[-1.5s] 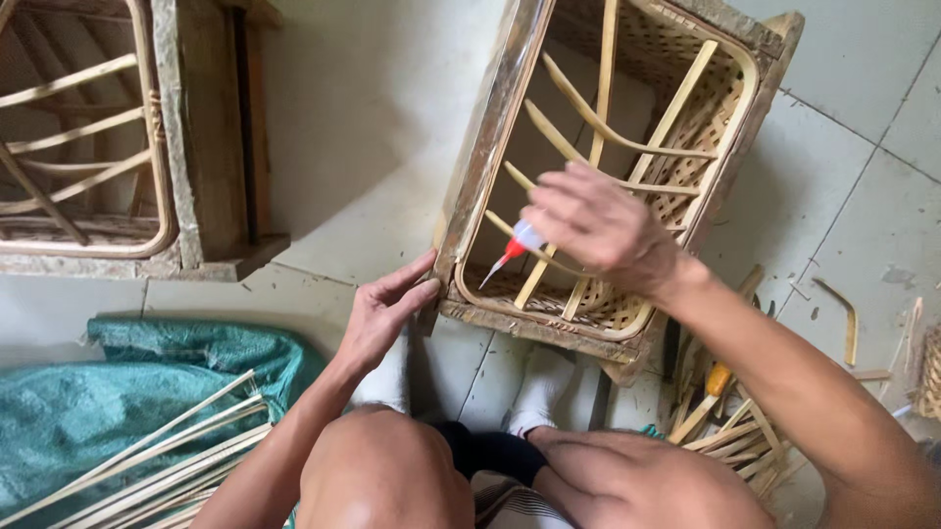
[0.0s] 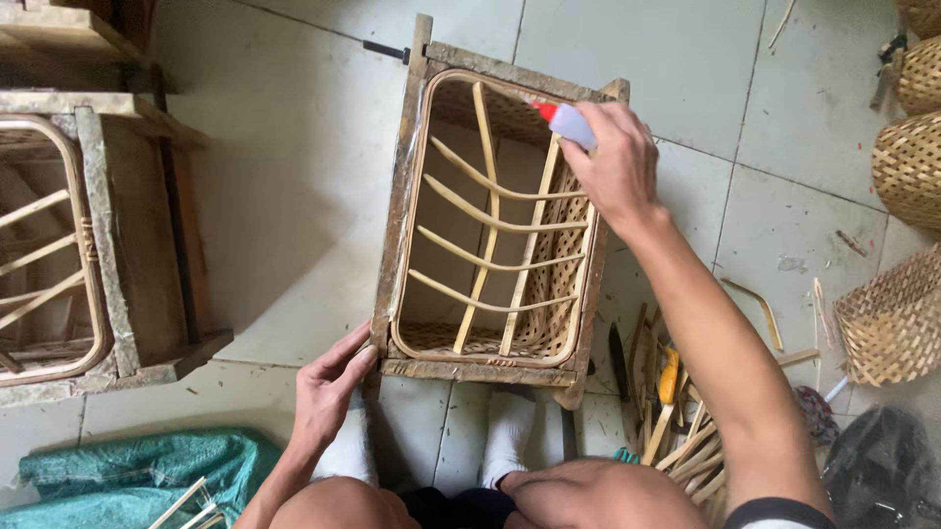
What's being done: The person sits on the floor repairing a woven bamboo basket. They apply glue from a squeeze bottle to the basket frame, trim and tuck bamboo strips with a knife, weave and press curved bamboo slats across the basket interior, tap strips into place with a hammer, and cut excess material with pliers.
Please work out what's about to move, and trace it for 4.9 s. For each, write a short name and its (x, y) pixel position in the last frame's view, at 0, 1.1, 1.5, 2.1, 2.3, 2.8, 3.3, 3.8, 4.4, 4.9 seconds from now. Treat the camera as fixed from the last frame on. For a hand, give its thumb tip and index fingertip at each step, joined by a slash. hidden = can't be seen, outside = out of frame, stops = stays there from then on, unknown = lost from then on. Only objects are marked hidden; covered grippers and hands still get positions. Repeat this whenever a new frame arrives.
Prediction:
glue bottle with red cap: (568, 123) (563, 389) (543, 384) (578, 386) (575, 386) (553, 381) (608, 318) (580, 116) (577, 108) (664, 207)
left hand: (368, 355)/(370, 326) (401, 389)/(377, 310) (396, 384)/(374, 305) (390, 380)/(370, 301) (390, 380)/(369, 301) (389, 379)/(366, 301) (386, 379)/(365, 302) (383, 377)/(360, 303) (383, 377)/(362, 304) (321, 228)/(329, 218)
right hand: (566, 140)/(577, 108) (560, 406)/(565, 371) (551, 403)/(548, 366) (585, 405)/(586, 370) (586, 405)/(586, 370) (561, 399)/(561, 364) (593, 335)/(610, 305) (581, 130)/(590, 106) (586, 116)/(587, 101) (642, 200)/(660, 194)

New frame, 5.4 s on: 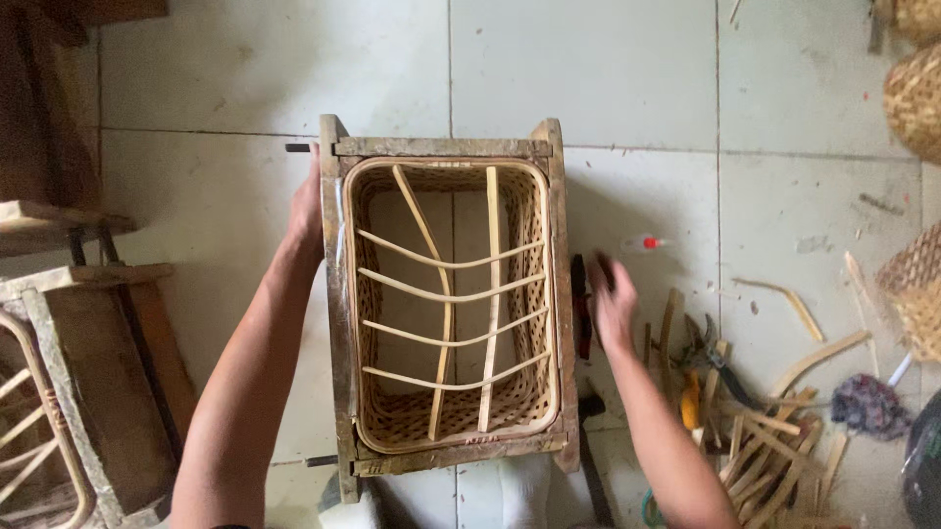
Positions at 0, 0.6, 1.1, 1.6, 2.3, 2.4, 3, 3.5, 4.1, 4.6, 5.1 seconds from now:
woven basket in wooden mold: (448, 301) (460, 321) (462, 236) (447, 277) stops
knife with dark blade and wooden handle: (637, 425) (637, 425) (637, 425) (652, 439) (628, 457) (628, 456) (626, 448) (627, 477) (631, 476) (626, 363) (598, 461)
left hand: (312, 144)/(355, 166) (163, 137)/(227, 74) (342, 387)/(336, 365) (355, 519)/(367, 504) (496, 419)/(489, 375) (504, 414)/(511, 361) (502, 406)/(525, 370) (499, 398)/(512, 370) (508, 427)/(520, 393) (514, 449)/(517, 388) (400, 468)/(355, 405)
right hand: (591, 251)/(602, 237) (661, 203)/(598, 217) (532, 392)/(554, 390) (627, 416)/(641, 401) (620, 446)/(584, 395) (618, 430)/(577, 383) (622, 441)/(587, 395) (605, 425)/(606, 441) (606, 440)/(625, 456) (602, 308)/(609, 329) (570, 436)/(537, 385)

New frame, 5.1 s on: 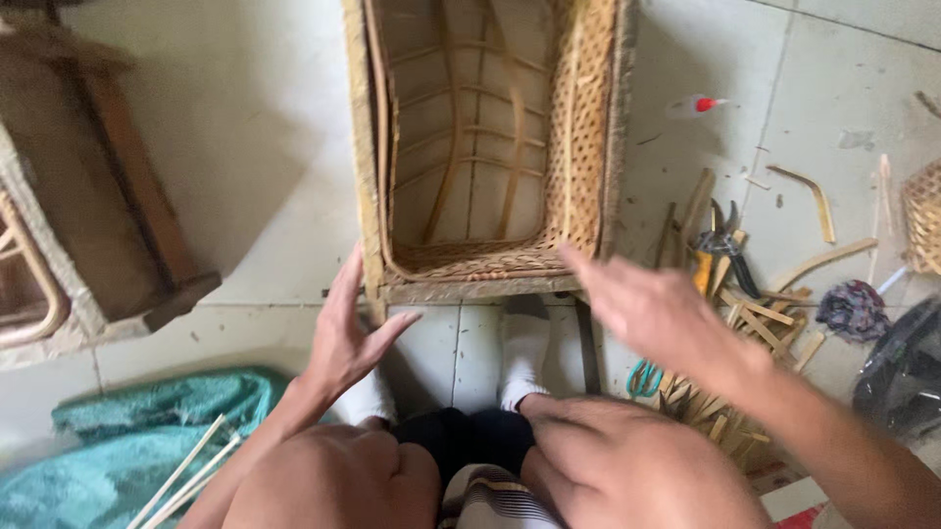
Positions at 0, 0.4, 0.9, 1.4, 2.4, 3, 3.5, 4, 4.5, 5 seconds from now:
knife with dark blade and wooden handle: (640, 301) (513, 328) (500, 347) (530, 334) (251, 68) outside outside outside outside outside
left hand: (408, 316)/(363, 247) (382, 267)/(365, 220) (424, 261)/(371, 200) (425, 259)/(368, 196) (430, 206)/(358, 151) (445, 128)/(331, 66) (417, 69)/outside (373, 76)/outside (370, 82)/outside (403, 75)/outside
right hand: (594, 292)/(569, 236) (499, 340)/(466, 291) (464, 331)/(458, 284) (503, 335)/(473, 281) (330, 98)/(361, 87) outside outside outside outside outside

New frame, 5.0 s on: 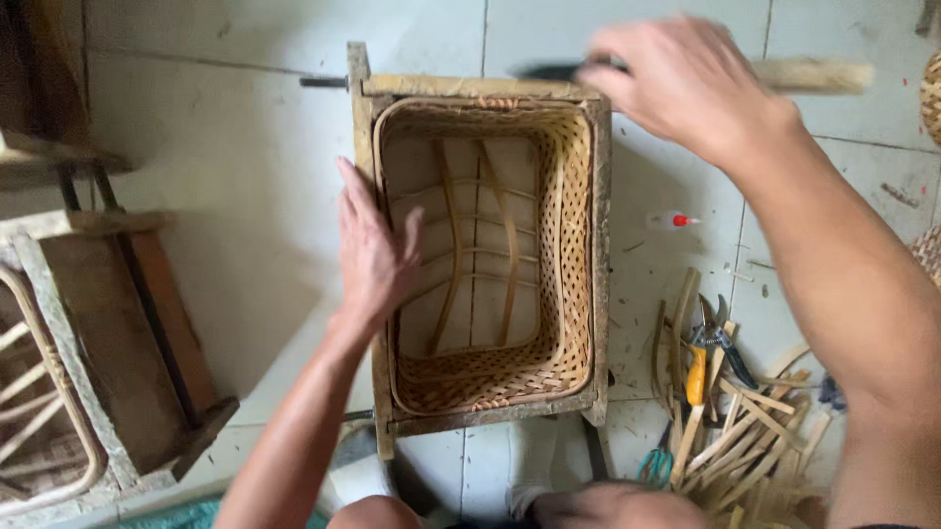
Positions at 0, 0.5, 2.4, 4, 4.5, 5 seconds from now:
knife with dark blade and wooden handle: (684, 73) (729, 84) (518, 46) hidden (666, 414) (682, 413)
left hand: (412, 220)/(333, 160) (517, 135)/(484, 67) (407, 272)/(347, 224) (398, 277)/(350, 223) (475, 420)/(505, 376) (476, 418)/(504, 377)
right hand: (590, 78)/(598, 70) (622, 100)/(628, 90) (534, 42)/(540, 49) (640, 126)/(658, 116) (632, 356)/(623, 344) (628, 323)/(637, 342)

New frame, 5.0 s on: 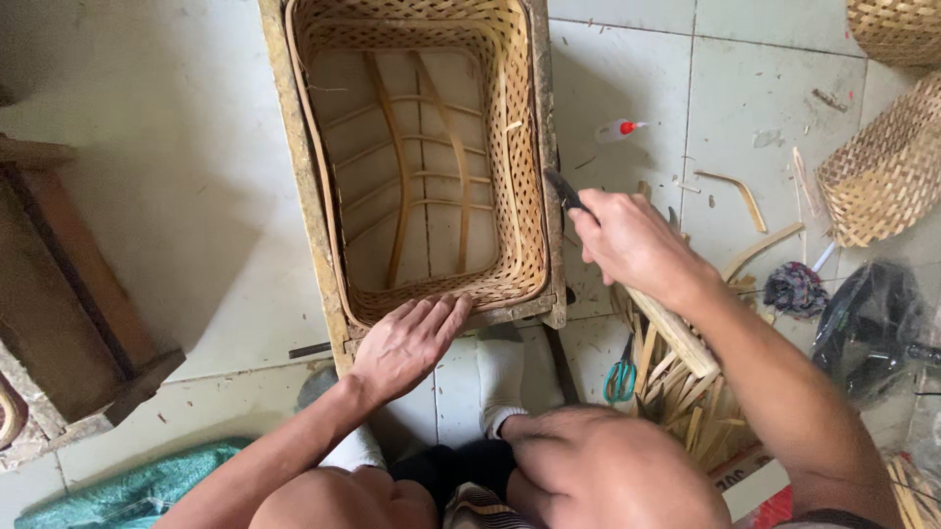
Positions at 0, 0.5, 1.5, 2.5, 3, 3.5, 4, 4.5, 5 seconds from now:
woven basket in wooden mold: (421, 150) (421, 150) (421, 150) (421, 150) (421, 150) (421, 150) (421, 150) (435, 154) (461, 148)
knife with dark blade and wooden handle: (625, 269) (612, 273) (608, 170) (649, 235) (589, 299) stops
left hand: (438, 337)/(461, 291) (440, 334)/(463, 289) (446, 325)/(457, 282) (447, 328)/(456, 290) (434, 339)/(435, 281) (391, 336)/(384, 310) (367, 282)/(280, 226) (327, 141)/(276, 102) (263, 454)/(248, 441)
right hand: (575, 214)/(586, 235) (571, 234)/(567, 234) (562, 115)/(569, 134) (623, 189)/(624, 192) (612, 290)/(635, 257) (466, 330)/(461, 293) (525, 266)/(554, 210) (513, 114)/(549, 89) (589, 170)/(598, 139)

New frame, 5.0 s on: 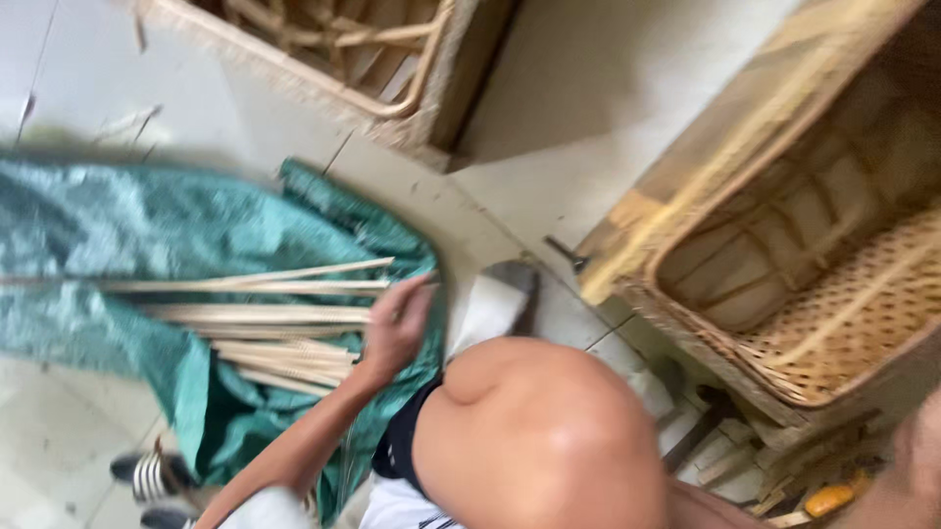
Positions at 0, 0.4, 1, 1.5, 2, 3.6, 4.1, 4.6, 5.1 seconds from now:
long notched bamboo strip: hidden (256, 311) (256, 311) (265, 328) (284, 349) (602, 464) outside outside (770, 370)
left hand: (426, 296)/(426, 277) (319, 293)/(313, 280) (308, 309)/(320, 323) (323, 328)/(333, 331) (332, 336)/(352, 334) outside (819, 113)/(868, 13) (596, 232)/(643, 141) unknown
right hand: (909, 376)/outside (852, 376)/(896, 360) (842, 390)/(885, 363) (820, 357)/(871, 314) outside unknown

